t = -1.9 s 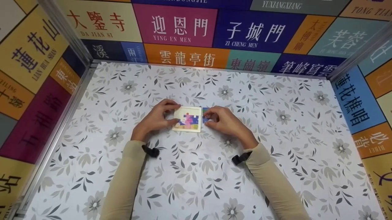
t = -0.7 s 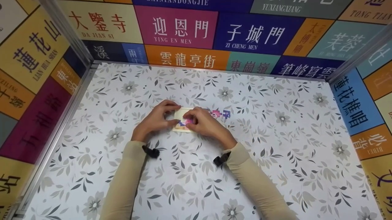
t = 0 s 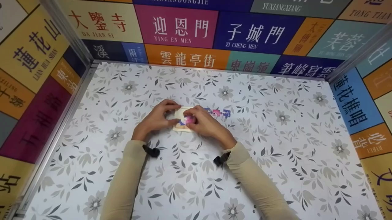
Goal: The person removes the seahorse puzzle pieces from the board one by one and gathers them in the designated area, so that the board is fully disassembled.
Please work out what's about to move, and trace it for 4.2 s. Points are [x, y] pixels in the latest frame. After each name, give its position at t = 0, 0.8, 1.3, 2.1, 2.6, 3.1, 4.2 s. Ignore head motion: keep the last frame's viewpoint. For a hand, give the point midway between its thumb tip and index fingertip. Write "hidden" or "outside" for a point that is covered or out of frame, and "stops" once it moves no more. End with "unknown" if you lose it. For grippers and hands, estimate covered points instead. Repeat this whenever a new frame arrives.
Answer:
pink seahorse body puzzle piece: [189, 119] [189, 119] [189, 119] [190, 117] [195, 118] [210, 115] [216, 121]
right hand: [190, 117] [190, 116] [191, 116] [192, 114] [196, 116] [212, 112] [220, 118]

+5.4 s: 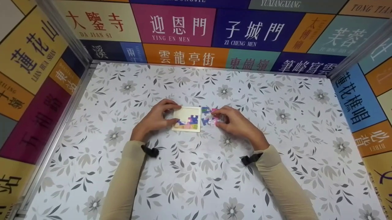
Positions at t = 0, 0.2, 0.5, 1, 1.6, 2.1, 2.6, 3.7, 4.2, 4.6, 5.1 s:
dark blue puzzle piece: [194, 120] [194, 120] [194, 120] [194, 120] [194, 120] [194, 120] [194, 120] [194, 119] [194, 119] [197, 118] [207, 118]
right hand: [217, 117] [213, 119] [209, 119] [212, 121] [216, 120] [205, 116] [197, 117] [197, 117] [198, 117] [200, 115] [211, 114]

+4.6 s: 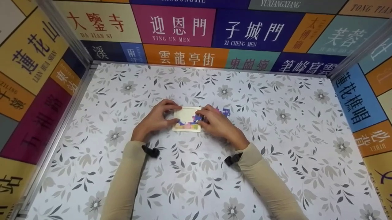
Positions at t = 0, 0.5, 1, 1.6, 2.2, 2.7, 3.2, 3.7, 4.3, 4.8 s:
dark blue puzzle piece: [197, 118] [207, 118] [222, 119] [225, 122] stops
right hand: [201, 115] [211, 114] [225, 116] [229, 121] [230, 120] [231, 119] [231, 119] [226, 118] [206, 121] [190, 122]

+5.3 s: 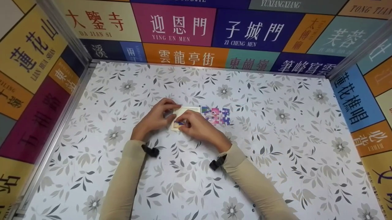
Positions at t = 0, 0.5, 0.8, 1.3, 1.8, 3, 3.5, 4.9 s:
blue and orange corner puzzle piece: [178, 125] [178, 124] [178, 124] [178, 124] [178, 124] [177, 124] [177, 125] [205, 128]
right hand: [183, 123] [182, 121] [181, 120] [180, 121] [180, 121] [179, 121] [179, 122] [208, 126]

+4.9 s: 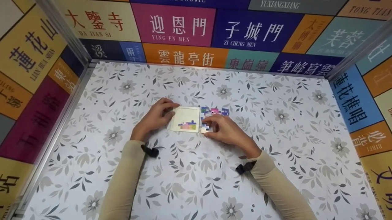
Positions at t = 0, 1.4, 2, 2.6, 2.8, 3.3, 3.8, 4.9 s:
right hand: [207, 126] [208, 125] [206, 124] [190, 124] stops

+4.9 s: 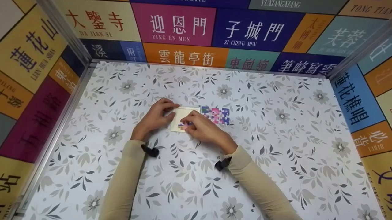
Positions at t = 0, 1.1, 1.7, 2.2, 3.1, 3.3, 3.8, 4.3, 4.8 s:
pink and orange edge puzzle piece: [184, 126] [186, 129] [193, 130] [211, 131] [216, 128] [216, 128] [215, 129] [215, 129] hidden
right hand: [188, 122] [189, 127] [197, 127] [213, 129] [218, 126] [219, 126] [221, 127] [221, 128] [214, 127]

